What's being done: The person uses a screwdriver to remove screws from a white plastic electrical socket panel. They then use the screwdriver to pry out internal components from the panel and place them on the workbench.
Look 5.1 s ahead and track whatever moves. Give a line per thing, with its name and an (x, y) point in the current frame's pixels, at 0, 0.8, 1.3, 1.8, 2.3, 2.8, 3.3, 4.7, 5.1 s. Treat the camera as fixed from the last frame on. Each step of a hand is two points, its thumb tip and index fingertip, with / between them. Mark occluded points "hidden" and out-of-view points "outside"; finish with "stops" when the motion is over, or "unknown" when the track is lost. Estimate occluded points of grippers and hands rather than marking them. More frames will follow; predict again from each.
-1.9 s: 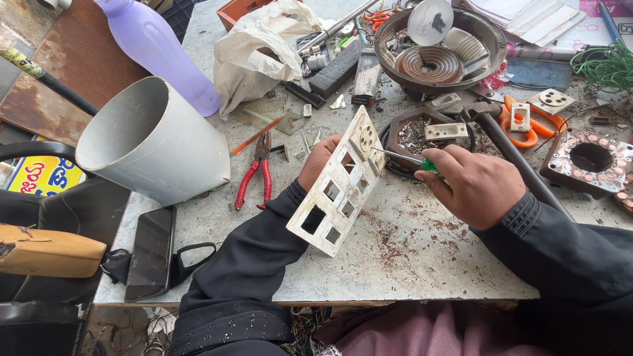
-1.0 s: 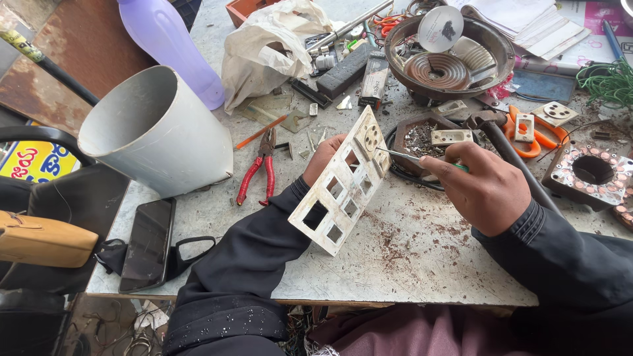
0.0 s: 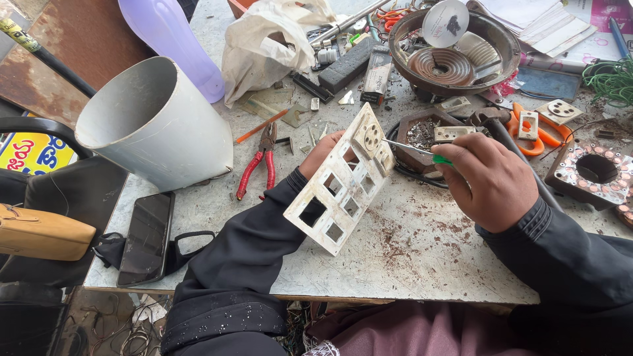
white plastic switchboard panel: (341, 180) (343, 189) (352, 190) (351, 194) (363, 200) (362, 202) (361, 203) (365, 201) (373, 205)
green-handled screwdriver: (431, 155) (445, 151) (443, 164) (412, 170) (412, 169) (416, 169) (417, 170) (421, 170) (424, 167)
square five-pin socket module: (369, 135) (371, 143) (382, 148) (383, 153) (385, 153) (386, 155) (388, 155) (392, 155) (396, 156)
left hand: (358, 147)/(366, 141) (366, 156)/(371, 146) (371, 158)/(379, 146) (379, 161)/(388, 149) (375, 165)/(383, 153) (381, 165)/(390, 159) (379, 164)/(388, 151) (379, 170)/(388, 155) (386, 170)/(392, 158)
right hand: (442, 170)/(438, 152) (447, 164)/(454, 148) (428, 176)/(435, 155) (403, 178)/(400, 154) (401, 179)/(404, 153) (405, 182)/(408, 162) (406, 181)/(409, 163) (410, 178)/(412, 159) (414, 175)/(415, 159)

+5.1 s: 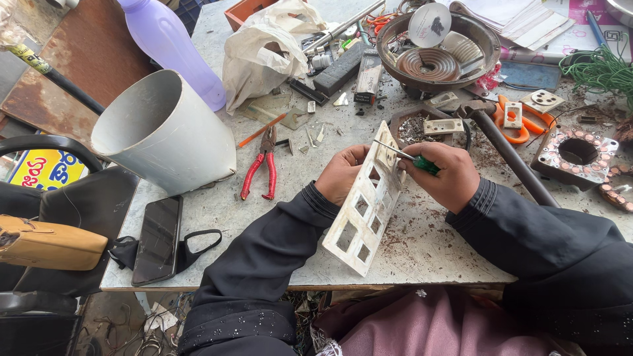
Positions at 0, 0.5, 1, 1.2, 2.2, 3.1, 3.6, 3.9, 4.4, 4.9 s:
green-handled screwdriver: (413, 160) (412, 164) (414, 164) (412, 165) (410, 166) (412, 165) (410, 167) stops
left hand: (379, 166)/(385, 154) (379, 162)/(384, 152) (378, 165)/(382, 150) (379, 166)/(382, 151) (381, 171)/(384, 151) (385, 170)/(383, 153) (389, 170)/(387, 151) (384, 179)/(387, 151) (382, 178)/(386, 153) (389, 175)/(391, 152)
right hand: (404, 168)/(404, 153) (403, 170)/(405, 160) (403, 171)/(406, 156) (402, 171)/(404, 158) (404, 175)/(406, 160) (402, 175)/(406, 162) (404, 178)/(407, 161) stops

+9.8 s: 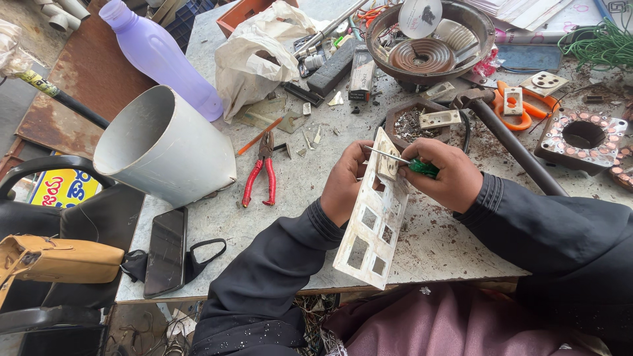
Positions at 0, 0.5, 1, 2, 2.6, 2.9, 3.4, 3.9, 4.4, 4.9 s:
white plastic switchboard panel: (373, 209) (375, 209) (369, 205) (367, 188) (358, 171) (369, 187) (377, 180) (373, 192) (328, 199) (355, 209)
green-handled screwdriver: (408, 163) (411, 166) (410, 170) (417, 152) (418, 153) (417, 157) (405, 161) (405, 171) (403, 162) (401, 165)
square five-pin socket module: (388, 163) (389, 162) (389, 158) (391, 171) (405, 193) (412, 205) (412, 205) (412, 205) hidden hidden
left hand: (385, 178)/(382, 149) (375, 159)/(384, 148) (355, 150)/(385, 150) (341, 146)/(356, 128) (319, 138)/(326, 115) (316, 147)/(347, 129) (351, 154)/(342, 123) (337, 143)/(342, 145) (302, 127)/(313, 135) (345, 142)/(359, 141)
right hand: (406, 176)/(405, 159) (408, 178)/(407, 159) (410, 175)/(410, 158) (402, 172)/(403, 142) (408, 173)/(412, 124) (404, 170)/(407, 144) (400, 175)/(393, 156) (395, 187)/(398, 175) (401, 175)/(392, 169) (406, 176)/(399, 158)

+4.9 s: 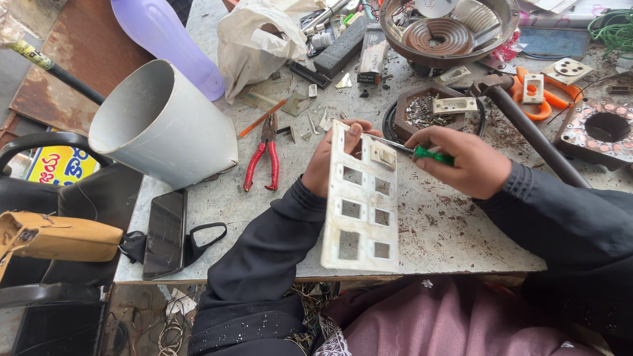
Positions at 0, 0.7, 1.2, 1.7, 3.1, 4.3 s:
white plastic switchboard panel: (363, 197) (336, 195) stops
green-handled screwdriver: (414, 152) (423, 160) (423, 167) (423, 168) (416, 172) (413, 169)
left hand: (356, 126)/(370, 126) (356, 129)/(370, 130) (365, 132)/(376, 132) (369, 134)/(380, 130) (367, 140)/(388, 123) (363, 137)/(388, 118)
right hand: (419, 164)/(412, 145) (432, 161)/(416, 158) (427, 166)/(414, 165) (426, 164)/(411, 165) (414, 183)/(415, 166) (416, 183)/(411, 158)

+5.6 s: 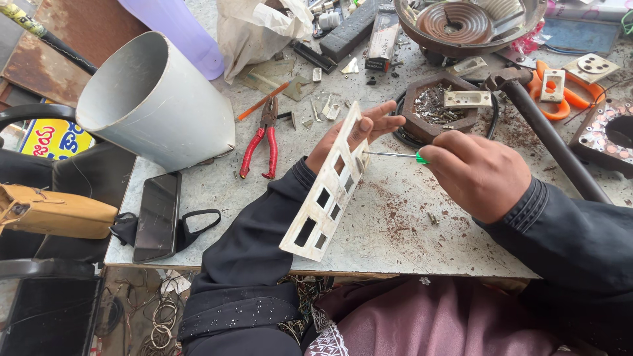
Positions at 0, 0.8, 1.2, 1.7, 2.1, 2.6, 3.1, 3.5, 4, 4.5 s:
left hand: (363, 122)/(389, 109) (366, 120)/(388, 110) (368, 123)/(385, 114) (367, 123)/(382, 115) (368, 123)/(384, 117) (368, 124)/(384, 118) (369, 125)/(386, 121) (372, 126)/(375, 119) (371, 121)/(353, 132) (361, 126)/(360, 130)
right hand: (432, 170)/(424, 154) (421, 169)/(418, 150) (423, 169)/(419, 150) (430, 164)/(421, 151) (429, 164)/(421, 153) (427, 166)/(418, 147) (431, 168)/(412, 148) (428, 168)/(412, 147) (426, 167)/(424, 149) (429, 164)/(429, 147)

